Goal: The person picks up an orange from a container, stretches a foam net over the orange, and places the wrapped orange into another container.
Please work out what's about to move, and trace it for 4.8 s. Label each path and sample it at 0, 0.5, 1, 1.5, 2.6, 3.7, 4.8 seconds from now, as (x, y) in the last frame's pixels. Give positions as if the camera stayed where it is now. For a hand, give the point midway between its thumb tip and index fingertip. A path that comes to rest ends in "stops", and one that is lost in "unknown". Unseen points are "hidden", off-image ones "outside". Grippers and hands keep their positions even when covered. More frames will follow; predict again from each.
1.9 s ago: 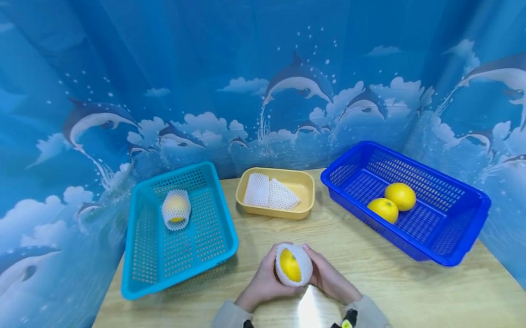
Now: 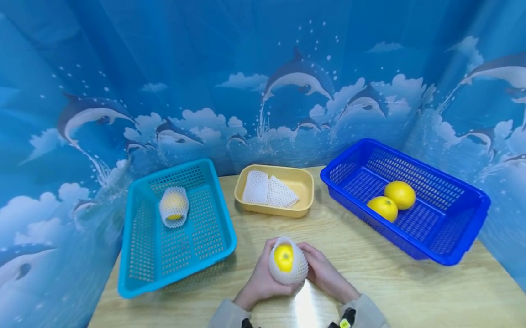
white foam net: (290, 263) (288, 261) (285, 262) (284, 261) (285, 258) (284, 257) (291, 252)
left hand: (292, 263) (290, 262) (282, 250) (278, 243) (287, 254) (284, 248) (279, 250)
right hand: (293, 250) (297, 248) (297, 250) (293, 255) (296, 252) (298, 250) (305, 246)

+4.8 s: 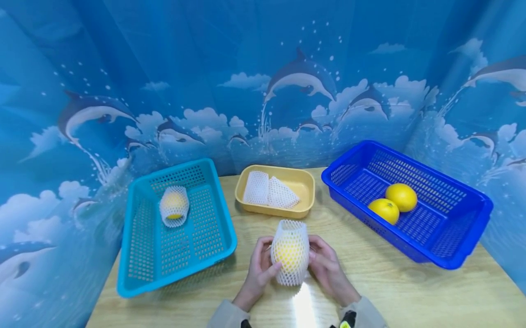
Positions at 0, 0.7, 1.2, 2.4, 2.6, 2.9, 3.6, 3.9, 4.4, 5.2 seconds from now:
left hand: (279, 251) (280, 252) (283, 253) (283, 253) (281, 253) (280, 253) (282, 252) (285, 252) (286, 252) (288, 258)
right hand: (305, 247) (306, 248) (304, 248) (303, 249) (304, 248) (305, 248) (307, 247) (306, 248) (300, 254) (295, 257)

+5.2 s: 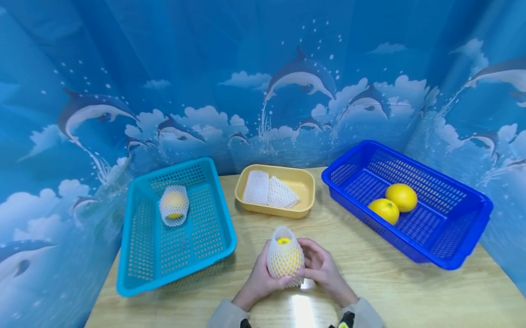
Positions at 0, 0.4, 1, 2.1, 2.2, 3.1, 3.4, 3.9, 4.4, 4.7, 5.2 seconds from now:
orange: (285, 258) (285, 257) (284, 256) (287, 256) (287, 256) (238, 249) (206, 233) (175, 206) (181, 194) (196, 193) (202, 197)
white foam net: (285, 258) (285, 258) (285, 258) (289, 261) (289, 262) (237, 255) (205, 238) (173, 209) (181, 195) (196, 195) (203, 198)
left hand: (288, 257) (289, 257) (285, 253) (288, 250) (287, 250) (235, 241) (203, 225) (176, 197) (183, 188) (192, 188) (203, 194)
right hand: (295, 257) (294, 257) (296, 254) (301, 250) (303, 248) (290, 238) (271, 231) (238, 216) (221, 213) (225, 215) (226, 214)

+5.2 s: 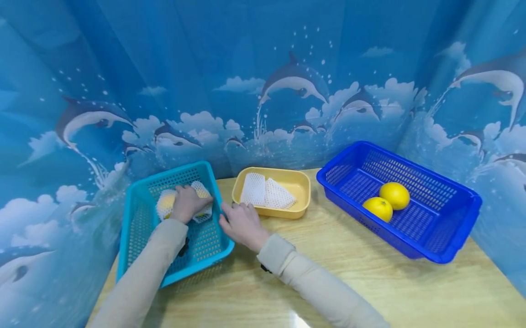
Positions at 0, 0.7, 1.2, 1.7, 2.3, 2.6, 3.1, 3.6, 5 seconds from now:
left hand: (200, 197) (197, 197) (200, 197) (212, 216) (255, 230) (276, 211) (308, 189) (336, 195) (352, 206)
right hand: (224, 216) (224, 216) (225, 216) (236, 216) (278, 200) (311, 182) (352, 167) (369, 193) (365, 206)

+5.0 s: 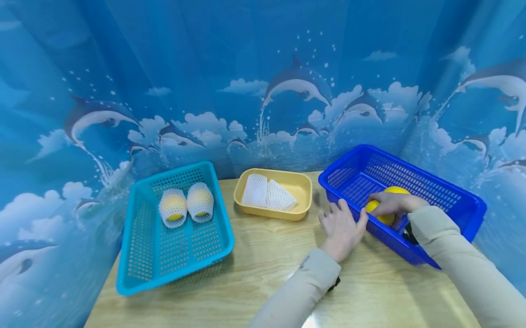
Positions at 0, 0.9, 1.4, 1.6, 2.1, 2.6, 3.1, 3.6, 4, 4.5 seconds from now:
orange: (380, 211) (380, 184) (364, 183) (353, 190) (334, 216) (320, 236) (307, 257) (302, 268) (297, 268) (297, 270)
left hand: (354, 209) (332, 215) (310, 243) (305, 253) (305, 275) (306, 274) (304, 266) (305, 270) stops
right hand: (367, 210) (373, 178) (358, 177) (346, 187) (327, 214) (315, 236) (302, 257) (294, 270) (290, 269) (292, 256)

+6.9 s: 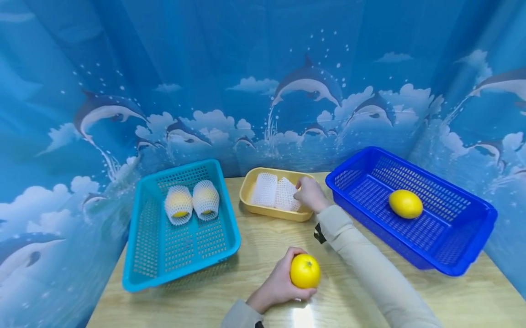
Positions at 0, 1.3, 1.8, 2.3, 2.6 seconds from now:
white foam net: (287, 195) (282, 172) (303, 234) (302, 246) (306, 264)
left hand: (311, 273) (312, 272) (303, 257) (284, 246) (283, 246)
right hand: (297, 193) (304, 190) (309, 223) (307, 240) (305, 244)

